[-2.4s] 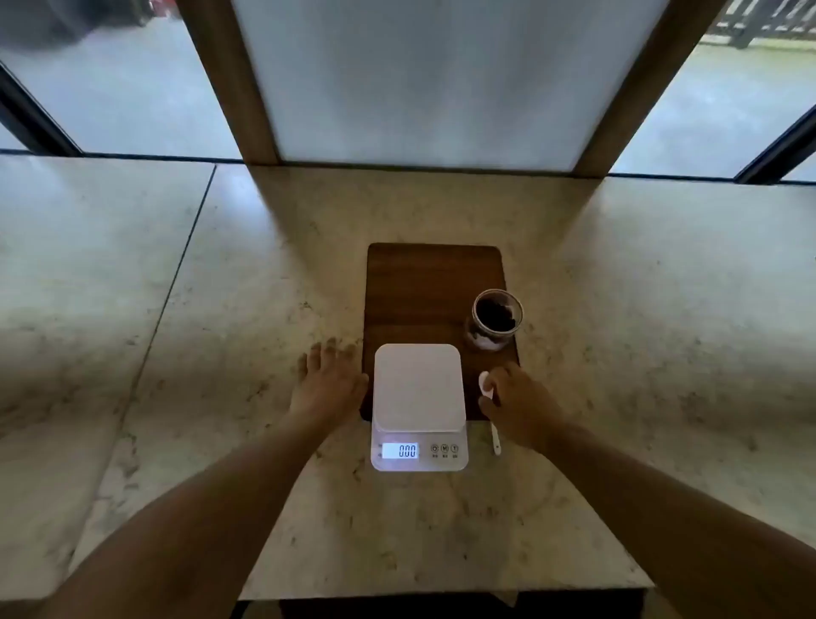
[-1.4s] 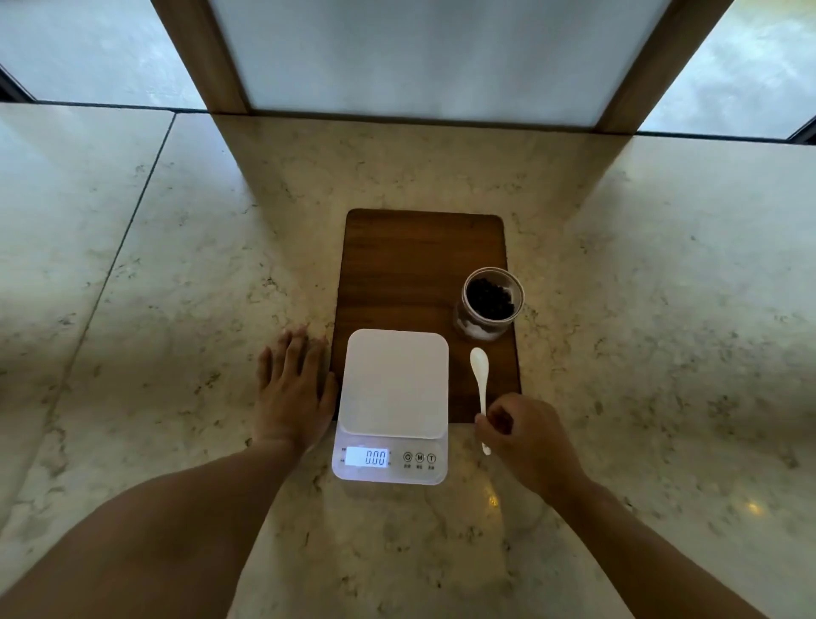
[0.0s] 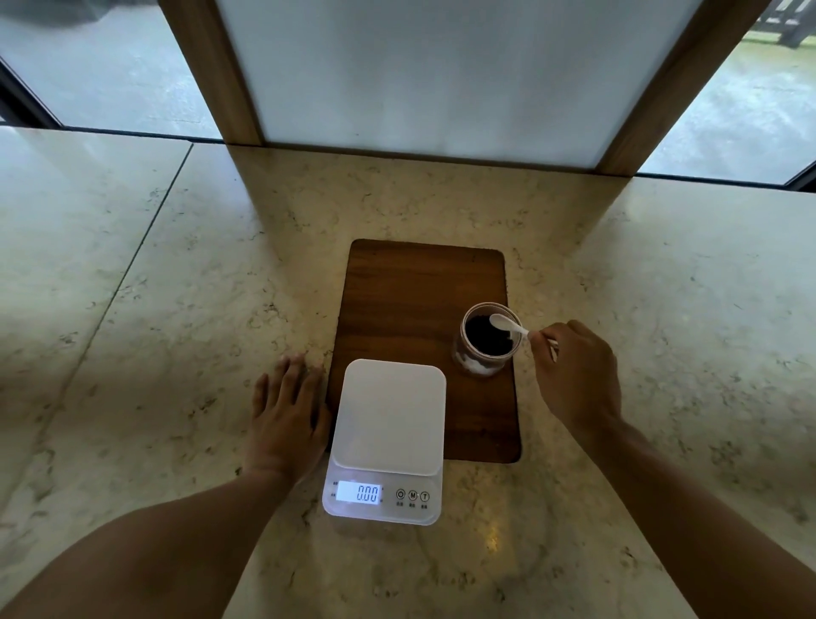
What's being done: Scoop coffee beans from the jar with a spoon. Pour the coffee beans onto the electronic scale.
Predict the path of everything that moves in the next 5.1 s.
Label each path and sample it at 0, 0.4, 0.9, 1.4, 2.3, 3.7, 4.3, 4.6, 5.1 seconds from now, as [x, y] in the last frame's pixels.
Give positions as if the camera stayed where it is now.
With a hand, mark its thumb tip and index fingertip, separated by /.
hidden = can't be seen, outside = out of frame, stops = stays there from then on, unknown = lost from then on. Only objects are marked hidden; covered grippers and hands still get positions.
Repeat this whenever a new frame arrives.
white plastic spoon: [524, 332] [511, 342] [508, 346] [509, 344] [515, 341] [444, 408] [423, 421] [421, 418] [425, 395]
spoonful of coffee beans: hidden hidden hidden [483, 338] [488, 329] [412, 395] [390, 414] [387, 428] [387, 428]
right hand: [536, 332]/[539, 339] [524, 332]/[526, 348] [520, 334]/[528, 370] [522, 337]/[519, 365] [533, 338]/[523, 362] [466, 400]/[461, 428] [444, 419]/[438, 430] [443, 417]/[437, 422] [452, 399]/[447, 400]

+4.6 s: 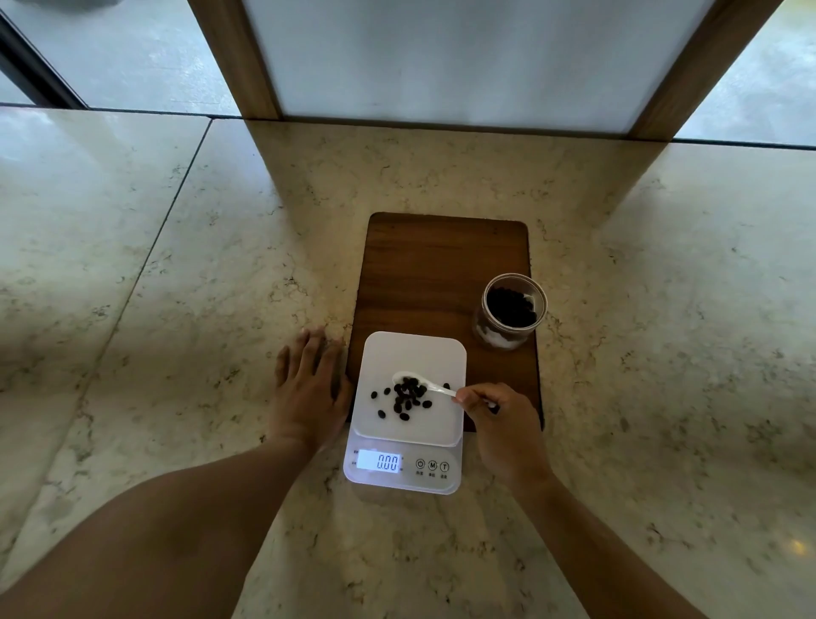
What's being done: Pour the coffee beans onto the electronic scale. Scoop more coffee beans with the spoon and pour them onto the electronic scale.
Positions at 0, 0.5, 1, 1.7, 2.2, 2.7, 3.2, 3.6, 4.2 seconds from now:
white plastic spoon: [441, 389] [445, 366] [530, 305] [523, 305] [530, 307] stops
right hand: [463, 389]/[457, 394] [473, 370]/[468, 371] [554, 309]/[544, 322] [542, 303]/[543, 299] [546, 299]/[550, 303] [551, 292]/[554, 309] [549, 298]/[547, 326] stops

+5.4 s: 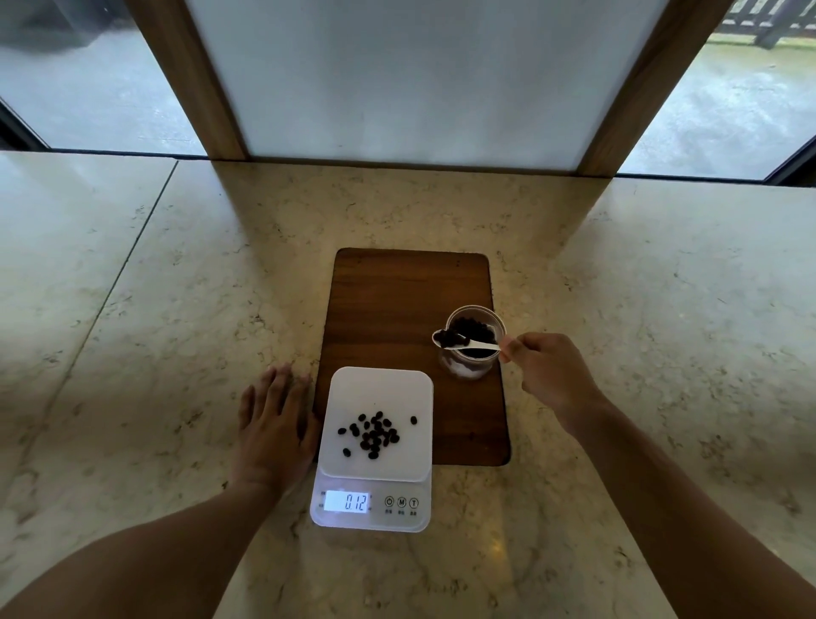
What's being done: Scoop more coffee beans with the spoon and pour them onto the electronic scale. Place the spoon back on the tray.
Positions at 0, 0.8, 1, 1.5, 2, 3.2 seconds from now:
white plastic spoon: [481, 345] [417, 400] [412, 404] [411, 399] [458, 394] [455, 449]
spoonful of coffee beans: [450, 338] [386, 397] [380, 401] [382, 416] hidden hidden
right hand: [504, 331]/[497, 360] [436, 386]/[433, 415] [431, 392]/[425, 413] [437, 391]/[428, 402] [471, 408]/[466, 418] [459, 459]/[465, 464]

